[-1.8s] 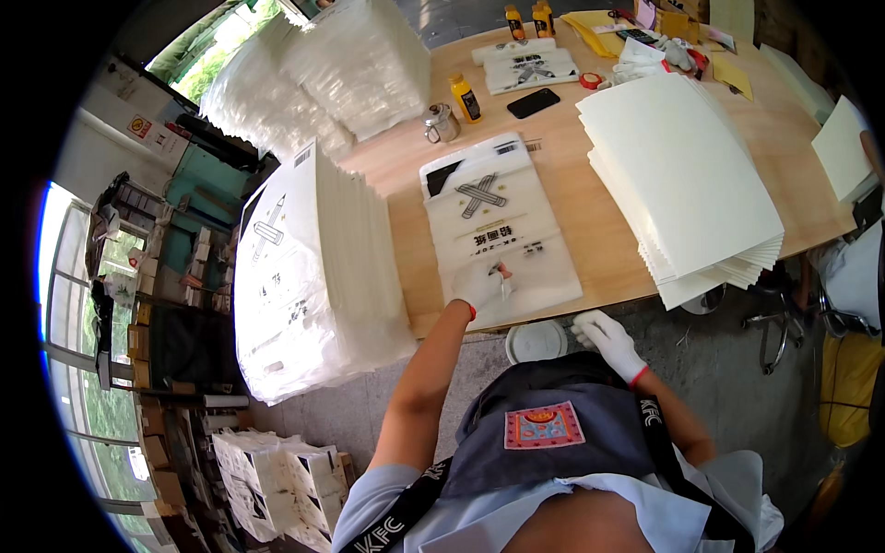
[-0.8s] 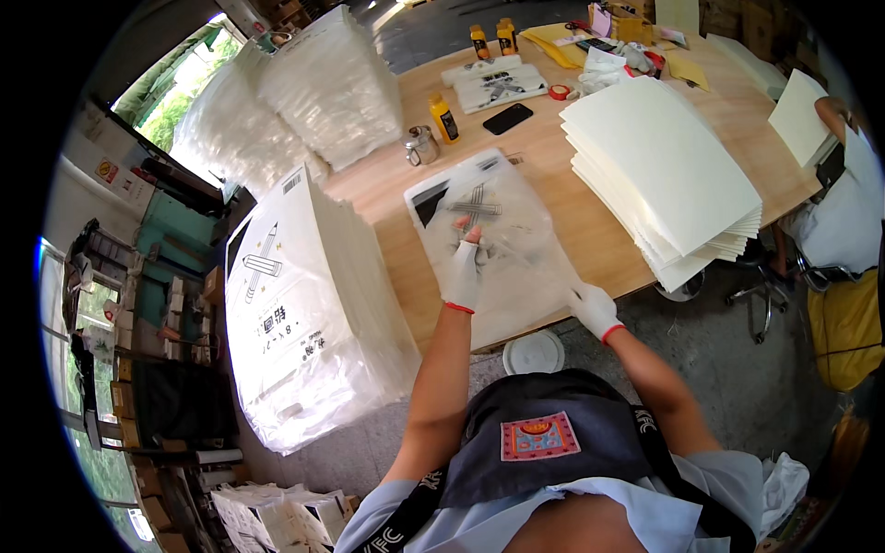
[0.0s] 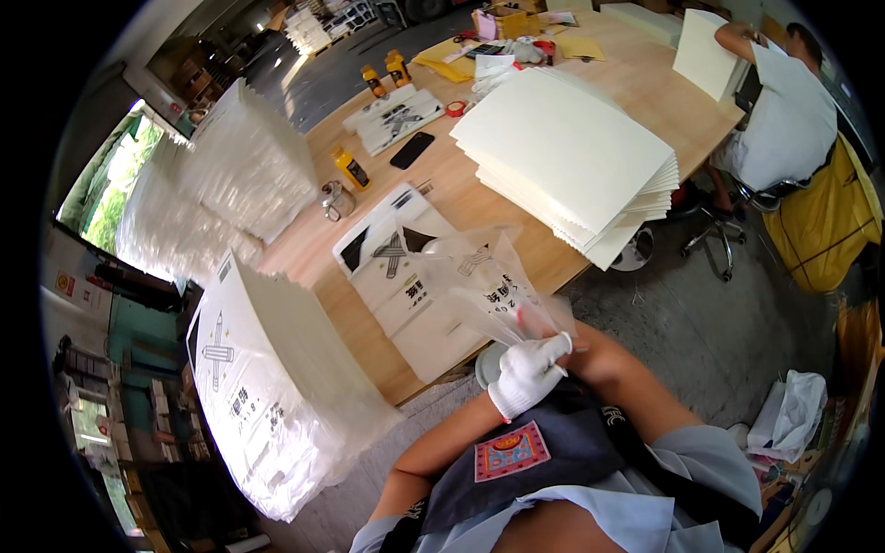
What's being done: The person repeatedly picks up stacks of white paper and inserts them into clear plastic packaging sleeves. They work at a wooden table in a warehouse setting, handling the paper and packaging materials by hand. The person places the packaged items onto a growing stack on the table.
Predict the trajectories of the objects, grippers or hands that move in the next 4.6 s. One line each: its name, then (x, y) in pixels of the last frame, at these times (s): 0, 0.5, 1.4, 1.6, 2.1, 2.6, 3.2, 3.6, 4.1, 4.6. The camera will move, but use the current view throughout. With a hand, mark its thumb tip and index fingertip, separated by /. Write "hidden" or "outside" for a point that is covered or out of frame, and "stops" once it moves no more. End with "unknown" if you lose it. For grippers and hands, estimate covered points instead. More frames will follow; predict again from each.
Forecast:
clear printed plastic sleeve: (463, 276) (477, 238) (439, 273) (426, 289) (391, 289) (400, 248) (451, 293) (454, 321) (454, 310) (427, 324)
bundle of white paper sheets: (570, 142) (576, 142) (534, 234) (539, 230) (505, 287) (466, 274) (475, 311) (466, 321) (458, 297) (434, 314)
left hand: (563, 351)/(574, 342) (523, 271)/(528, 258) (526, 314)/(492, 262) (521, 306)/(492, 255) (483, 330)/(466, 288) (487, 302)/(498, 270) (492, 353)/(492, 344) (462, 419)/(453, 420) (466, 428)/(457, 421) (446, 395)/(439, 396)
right hand: (530, 337)/(519, 333) (611, 235)/(605, 219) (552, 299)/(548, 253) (553, 282)/(556, 269) (553, 306)/(564, 298) (494, 297)/(497, 289) (541, 303)/(541, 279) (574, 369)/(586, 367) (581, 360)/(592, 363) (521, 351)/(509, 353)

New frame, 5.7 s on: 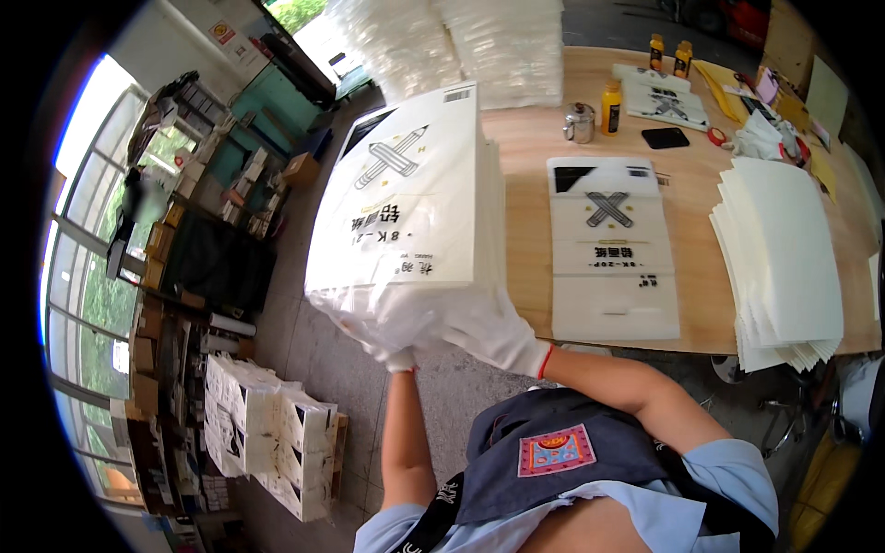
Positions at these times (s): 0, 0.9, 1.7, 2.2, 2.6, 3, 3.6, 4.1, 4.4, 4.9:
clear printed plastic sleeve: (401, 205) (419, 202) stops
bundle of white paper sheets: (401, 196) (424, 195) stops
clear printed plastic sleeve: (613, 242) (622, 244) (627, 248) (635, 245) (656, 268) (698, 317) (684, 291) (704, 280) (684, 255) (656, 289)
bundle of white paper sheets: (785, 249) (785, 249) (785, 249) (785, 249) (785, 249) (785, 249) (781, 243) (719, 281) (688, 277) (693, 271)
left hand: (389, 321)/(372, 308) (574, 268)/(562, 247) (619, 303)/(611, 298) (621, 268)/(617, 273) (646, 253)/(652, 243) (686, 368)/(701, 360) (690, 314)/(697, 305) (687, 279)/(696, 277) (652, 279)/(667, 262) (646, 230)/(651, 213)
right hand: (462, 343)/(449, 326) (617, 391)/(616, 385) (622, 379)/(619, 374) (637, 280)/(637, 279) (666, 315)/(657, 331) (644, 333)/(641, 328) (770, 329)/(773, 318) (723, 369)/(752, 334) (743, 351)/(747, 315) (733, 364)/(741, 364)

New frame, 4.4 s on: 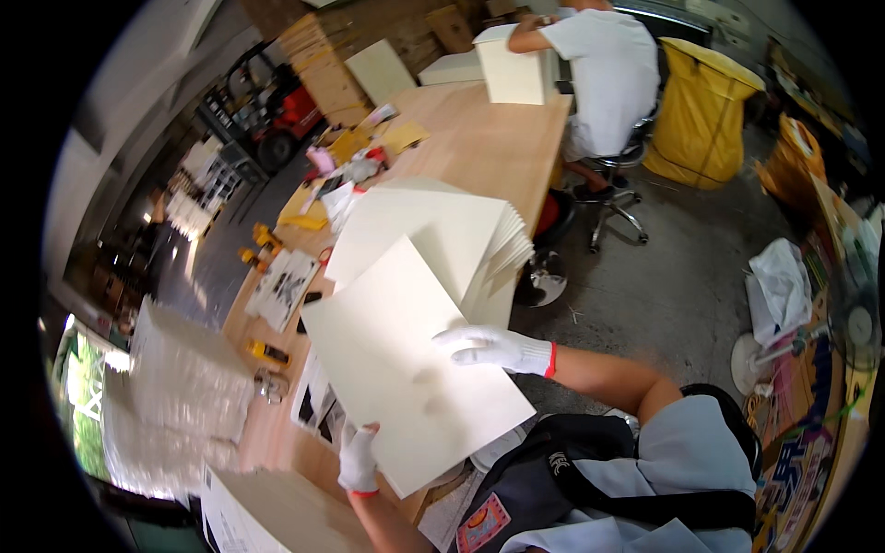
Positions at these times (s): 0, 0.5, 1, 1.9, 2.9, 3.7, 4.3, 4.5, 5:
clear printed plastic sleeve: (336, 422) (366, 446) (334, 442) (358, 416) (398, 453) (298, 523) outside outside outside
bundle of white paper sheets: (412, 362) (407, 357) (444, 406) (391, 396) (414, 441) (305, 504) outside outside outside
left hand: (376, 425)/(373, 400) (328, 423)/(327, 400) (454, 474)/(441, 456) (438, 418)/(434, 397) (459, 517)/(458, 520) outside outside outside (433, 462)/(432, 465)
right hand: (459, 364)/(438, 340) (466, 381)/(471, 370) (449, 399)/(451, 404) (417, 423)/(412, 414) (511, 432)/(515, 425) (407, 473)/(400, 480) (282, 539)/(258, 510) outside/(280, 547) (487, 466)/(487, 461)

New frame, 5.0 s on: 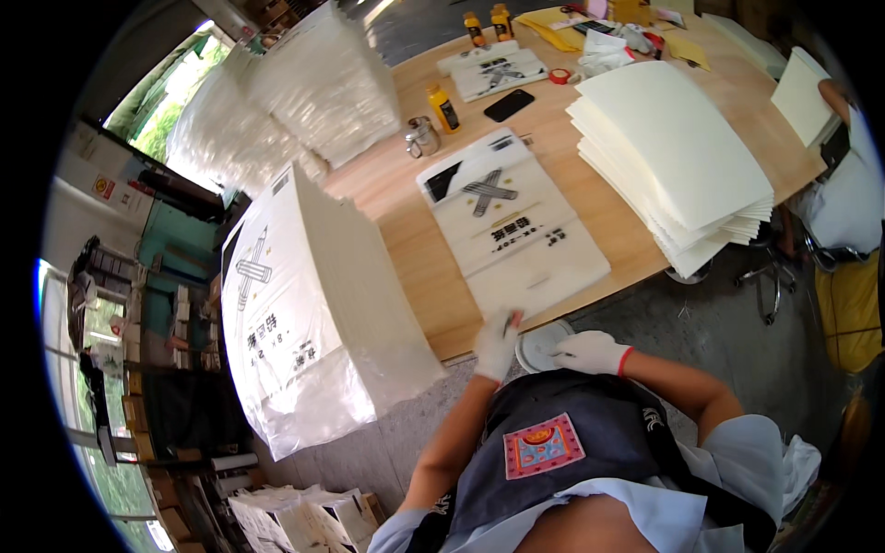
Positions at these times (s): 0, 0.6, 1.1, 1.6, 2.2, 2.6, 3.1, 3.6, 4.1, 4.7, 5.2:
clear printed plastic sleeve: (509, 224) (519, 226) (521, 241) (551, 255) (553, 240) (516, 256) (515, 269) (499, 248) (498, 234) (516, 294) (524, 287)
bundle of white paper sheets: (675, 142) (675, 142) (675, 142) (675, 142) (678, 138) (624, 238) (630, 223) (581, 293) (523, 261) (518, 299) (523, 274)
left hand: (521, 317)/(514, 318) (526, 251)/(522, 260) (518, 227)/(523, 216) (595, 289)/(603, 277) (614, 242)/(617, 232) (569, 244)/(575, 234) (575, 278)/(556, 220) (570, 347)/(577, 317) (560, 281)/(567, 266) (493, 398)/(485, 403) (498, 405)/(491, 400)
right hand: (557, 361)/(556, 356) (561, 283)/(563, 282) (574, 274)/(574, 279) (572, 296)/(570, 294) (705, 217)/(703, 210) (689, 282)/(702, 245) (653, 282)/(656, 267) (596, 287)/(598, 293) (546, 289)/(542, 264) (619, 358)/(626, 355) (629, 366)/(637, 367)

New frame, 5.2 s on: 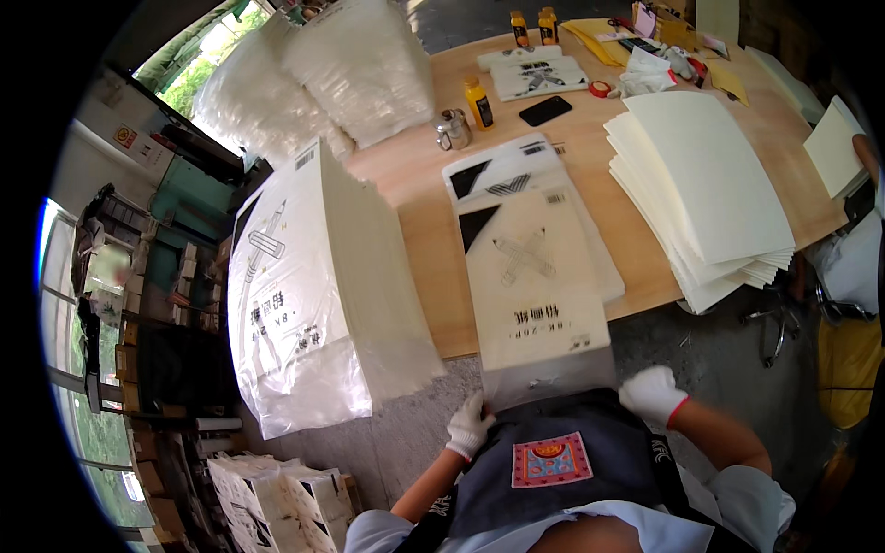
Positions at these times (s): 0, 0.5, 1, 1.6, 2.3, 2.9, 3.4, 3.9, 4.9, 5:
clear printed plastic sleeve: (535, 297) (524, 297) (240, 268) (270, 278) stops
bundle of white paper sheets: (535, 283) (523, 286) (240, 255) (271, 269) stops
clear printed plastic sleeve: (512, 184) (512, 184) (512, 184) (512, 184) (534, 235) (546, 231) (571, 243) (583, 243) (549, 281) (546, 279)
bundle of white paper sheets: (708, 173) (708, 173) (708, 173) (708, 173) (708, 173) (708, 173) (708, 173) (710, 175) (654, 248) (658, 248)
left hand: (492, 411)/(485, 404) (492, 371)/(491, 371) (200, 394)/(200, 383) (500, 357)/(497, 356) (543, 261)/(538, 266) (573, 257)/(577, 250) (590, 287)/(593, 280) (617, 273)/(622, 269) (624, 343)/(626, 271) (608, 324)/(609, 258)
right hand: (627, 390)/(634, 393) (585, 350)/(576, 350) (344, 288)/(365, 305) (516, 364)/(518, 378) (568, 288)/(565, 297) (575, 267)/(572, 273) (612, 296)/(608, 288) (710, 262)/(708, 250) (647, 314)/(659, 282) (659, 310)/(666, 294)

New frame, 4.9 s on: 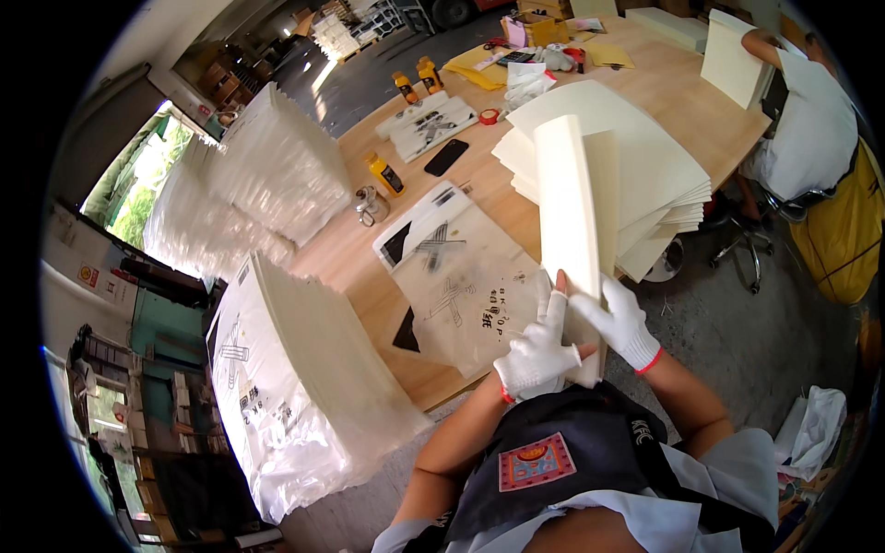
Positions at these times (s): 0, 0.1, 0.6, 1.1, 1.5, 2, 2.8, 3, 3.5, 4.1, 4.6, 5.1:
clear printed plastic sleeve: (470, 311) (467, 310) (440, 310) (468, 279) (476, 313) (495, 343) (489, 324) (436, 329) (250, 377) stops
bundle of white paper sheets: (574, 242) (576, 241) (545, 323) (507, 286) (489, 320) (497, 337) (487, 314) (430, 318) (249, 371) stops
clear printed plastic sleeve: (440, 249) (440, 249) (440, 249) (440, 249) (440, 249) (440, 249) (440, 249) (440, 249) (440, 249) (424, 296) (438, 285) (442, 290)
left hand: (571, 339)/(547, 274) (546, 328)/(527, 269) (531, 368)/(522, 330) (553, 329)/(571, 306) (531, 384)/(534, 371) (480, 448)/(478, 452) (472, 399)/(473, 402) (450, 409)/(438, 415) (274, 483)/(283, 480) (498, 323)/(492, 321) (484, 304)/(486, 310) (458, 269)/(456, 261)
right hand: (576, 305)/(580, 272) (587, 297)/(591, 279) (566, 326)/(567, 325) (501, 309)/(485, 292) (564, 347)/(565, 317) (604, 401)/(610, 398) (571, 337)/(568, 339) (519, 356)/(505, 356) (319, 403)/(346, 380) (535, 390)/(545, 381) (523, 334)/(528, 339) (541, 305)/(550, 313)

